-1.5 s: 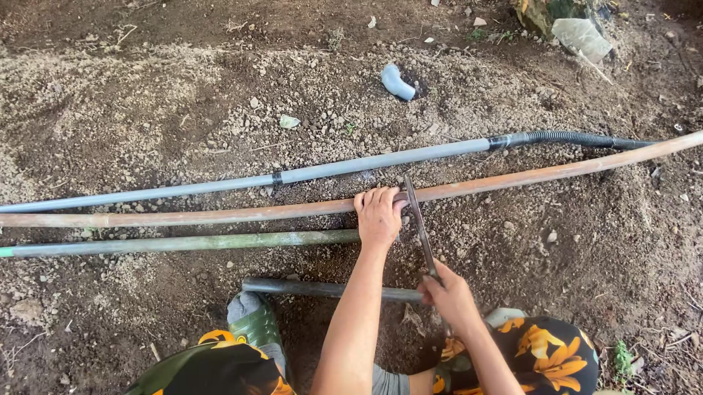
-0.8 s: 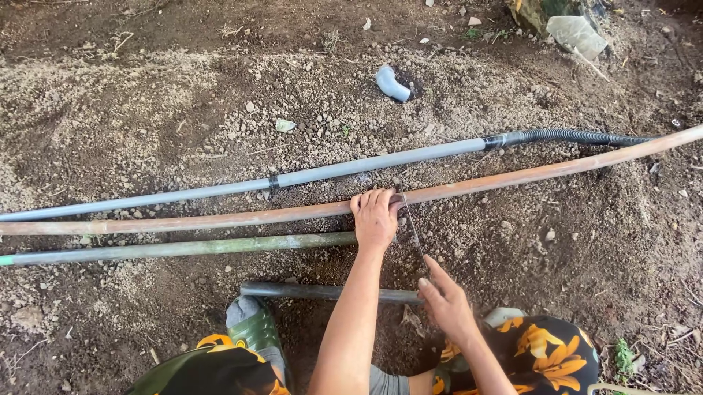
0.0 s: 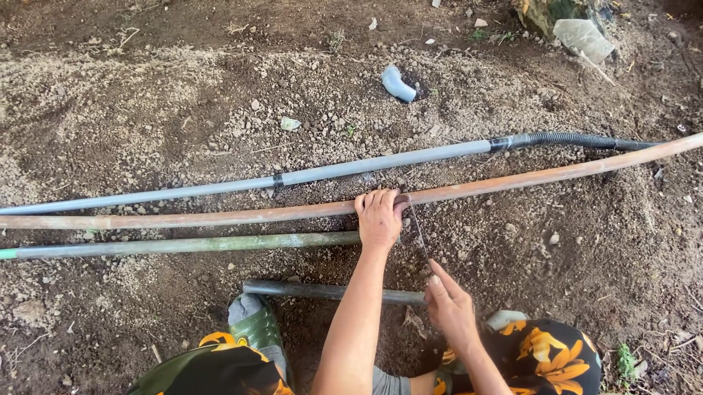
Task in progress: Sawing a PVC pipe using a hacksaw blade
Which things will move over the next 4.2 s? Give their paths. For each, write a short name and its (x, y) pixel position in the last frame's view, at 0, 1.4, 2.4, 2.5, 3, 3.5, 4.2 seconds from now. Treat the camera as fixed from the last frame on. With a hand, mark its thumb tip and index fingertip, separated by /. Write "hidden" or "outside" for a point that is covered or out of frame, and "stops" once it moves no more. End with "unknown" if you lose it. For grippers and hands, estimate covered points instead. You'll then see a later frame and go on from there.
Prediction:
right hand: (433, 282)/(431, 260) (425, 265)/(423, 245) (431, 276)/(429, 256) (430, 271)/(430, 250) (427, 265)/(427, 246) (425, 263)/(426, 243) (431, 273)/(430, 254)

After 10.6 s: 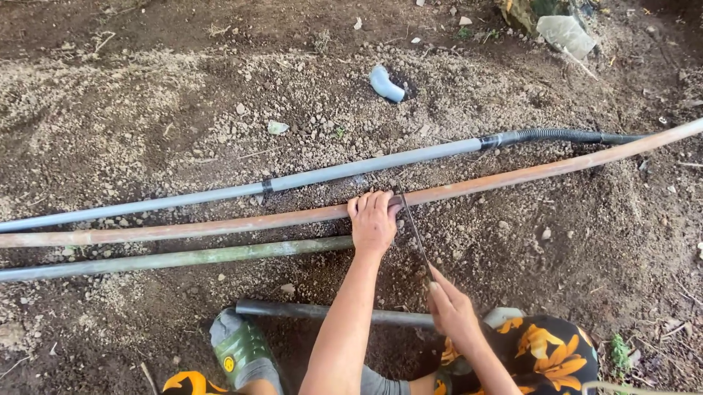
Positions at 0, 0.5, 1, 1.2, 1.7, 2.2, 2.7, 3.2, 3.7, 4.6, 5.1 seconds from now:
small metal hacksaw: (418, 239) (417, 237) (418, 236) (413, 227) (411, 225) (416, 237) (418, 237) (417, 236) (417, 237) (415, 231) (412, 228)
right hand: (434, 285)/(429, 265) (430, 279)/(427, 260) (432, 278)/(430, 260) (423, 269)/(422, 248) (422, 266)/(420, 247) (429, 281)/(429, 261) (433, 278)/(427, 259) (433, 278)/(429, 259) (428, 276)/(425, 257) (427, 271)/(423, 252) (424, 266)/(423, 249)

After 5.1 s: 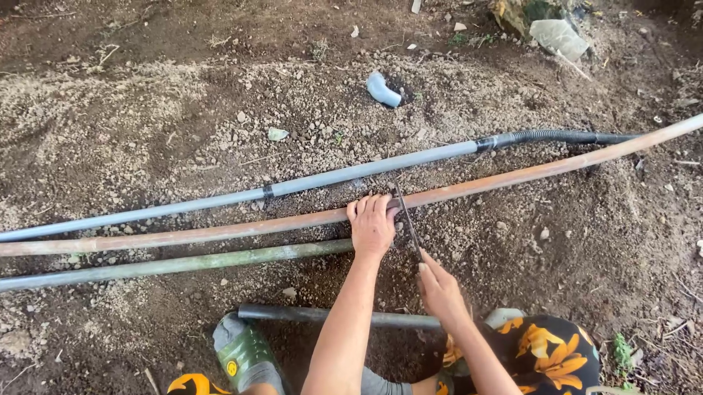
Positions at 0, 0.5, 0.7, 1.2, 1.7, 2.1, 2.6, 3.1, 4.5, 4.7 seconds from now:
small metal hacksaw: (410, 228) (411, 226) (420, 242) (416, 239) (415, 235) (416, 235) (416, 234) (413, 228) (404, 238) (414, 238)
right hand: (422, 266)/(421, 250) (421, 262)/(420, 245) (435, 285)/(429, 266) (433, 286)/(429, 268) (428, 279)/(427, 260) (432, 282)/(428, 262) (432, 276)/(427, 259) (425, 269)/(424, 252) (410, 286)/(415, 263) (429, 280)/(427, 261)

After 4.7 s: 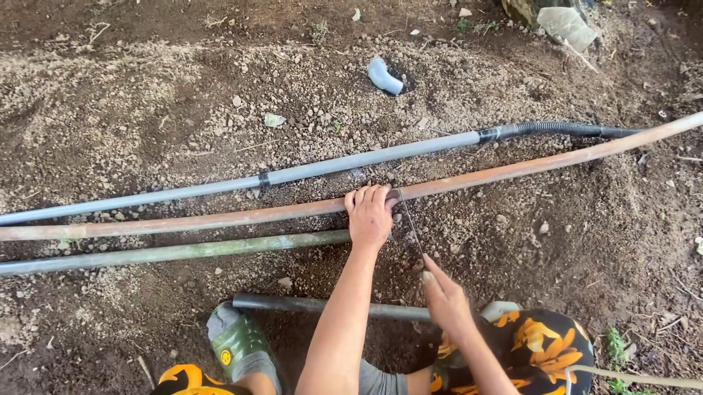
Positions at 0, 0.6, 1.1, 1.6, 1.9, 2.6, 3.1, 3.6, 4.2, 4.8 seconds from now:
small metal hacksaw: (413, 232) (410, 221) (408, 217) (408, 230) (410, 232) (411, 225) (414, 230) stops
right hand: (427, 274)/(426, 255) (425, 261)/(417, 243) (419, 255)/(417, 238) (415, 273)/(417, 251) (421, 276)/(422, 256) (425, 269)/(423, 251) (429, 275)/(425, 258) (427, 282)/(426, 263) (417, 276)/(420, 255) (429, 284)/(429, 264)

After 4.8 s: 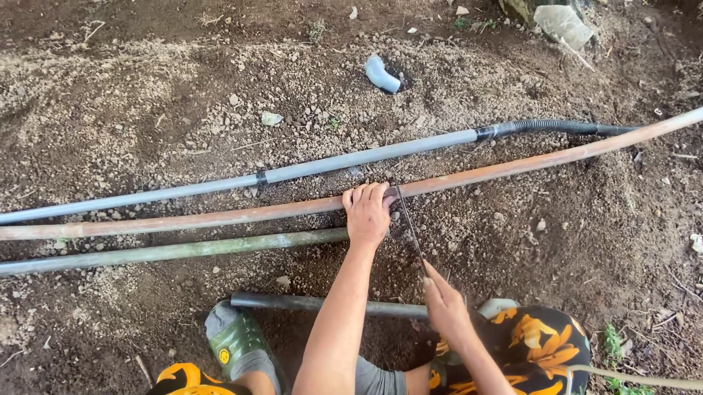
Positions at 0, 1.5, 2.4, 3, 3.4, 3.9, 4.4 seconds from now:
small metal hacksaw: (412, 232) (407, 221) (409, 227) (407, 219) (409, 230) (408, 219) (405, 219)
right hand: (426, 282)/(426, 262) (418, 264)/(420, 247) (420, 269)/(421, 252) (423, 263)/(418, 248) (420, 274)/(420, 256) (418, 257)/(421, 241) (419, 258)/(412, 242)

